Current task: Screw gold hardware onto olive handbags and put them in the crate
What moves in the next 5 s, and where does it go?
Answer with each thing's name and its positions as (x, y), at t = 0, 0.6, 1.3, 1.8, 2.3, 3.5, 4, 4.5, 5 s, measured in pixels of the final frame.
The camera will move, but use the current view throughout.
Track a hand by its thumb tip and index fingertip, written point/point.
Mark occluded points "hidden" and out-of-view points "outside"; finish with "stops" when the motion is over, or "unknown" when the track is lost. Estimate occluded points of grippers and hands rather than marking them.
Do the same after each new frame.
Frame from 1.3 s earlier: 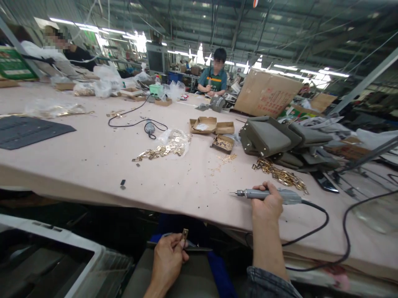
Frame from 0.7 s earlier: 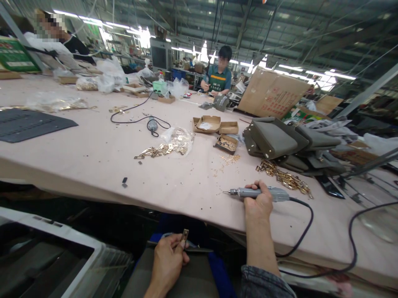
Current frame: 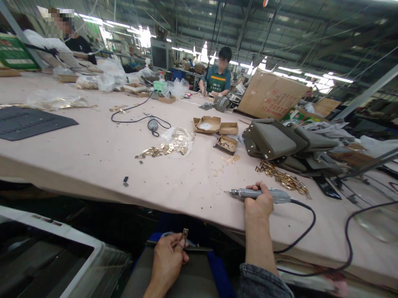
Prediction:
grey electric screwdriver: (261, 195) (263, 196) (263, 196) (263, 197) (270, 207) (210, 247) (196, 254) (253, 214) (258, 194)
olive handbag: (177, 273) (177, 275) (176, 275) (175, 276) (174, 285) (170, 292) stops
left hand: (189, 235)/(188, 242) (187, 237)/(187, 241) (187, 237)/(187, 240) (187, 238)/(187, 241) (186, 240)/(189, 241) (183, 244)/(188, 241) (184, 249)/(186, 250) (184, 248)/(188, 243) (184, 249)/(189, 250)
right hand: (260, 182)/(264, 186) (261, 182)/(266, 189) (262, 185)/(267, 192) (262, 185)/(268, 193) (263, 193)/(268, 197) (183, 241)/(189, 236) (166, 263)/(169, 258) (244, 198)/(247, 202) (254, 192)/(260, 196)

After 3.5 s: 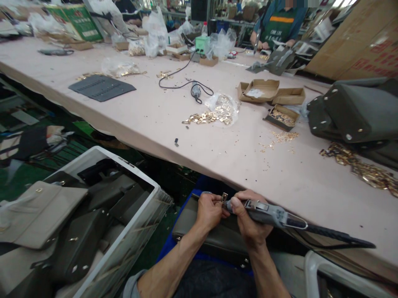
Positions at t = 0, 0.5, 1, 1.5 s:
grey electric screwdriver: (264, 213) (250, 214) (335, 197) (325, 179)
right hand: (233, 200)/(240, 198) (218, 212)/(222, 209) (322, 177)/(326, 182) (319, 176)/(328, 181)

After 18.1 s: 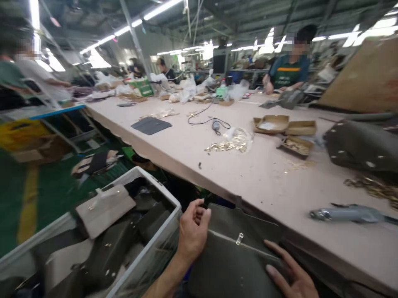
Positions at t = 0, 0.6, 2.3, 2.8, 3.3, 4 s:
olive handbag: (236, 257) (241, 258) (239, 218) (242, 225) (249, 256) (251, 262)
left hand: (212, 210)/(208, 202) (233, 190)/(244, 202) (251, 202)/(246, 197) (233, 198)/(229, 192) (250, 204)/(254, 208) (252, 218)/(246, 212)

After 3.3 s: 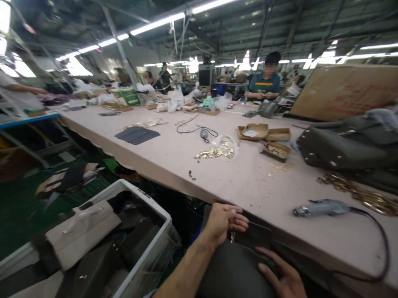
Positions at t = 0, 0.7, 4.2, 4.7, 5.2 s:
olive handbag: (239, 263) (241, 269) hidden (261, 263) (245, 272)
gold clasp: hidden hidden (389, 218) (298, 233) (253, 247)
left hand: (237, 209)/(241, 213) (239, 223)/(234, 218) unknown
right hand: (261, 264)/(257, 252) (261, 259)/(257, 250) outside/(391, 220) (306, 236)/(297, 231) (255, 242)/(250, 243)

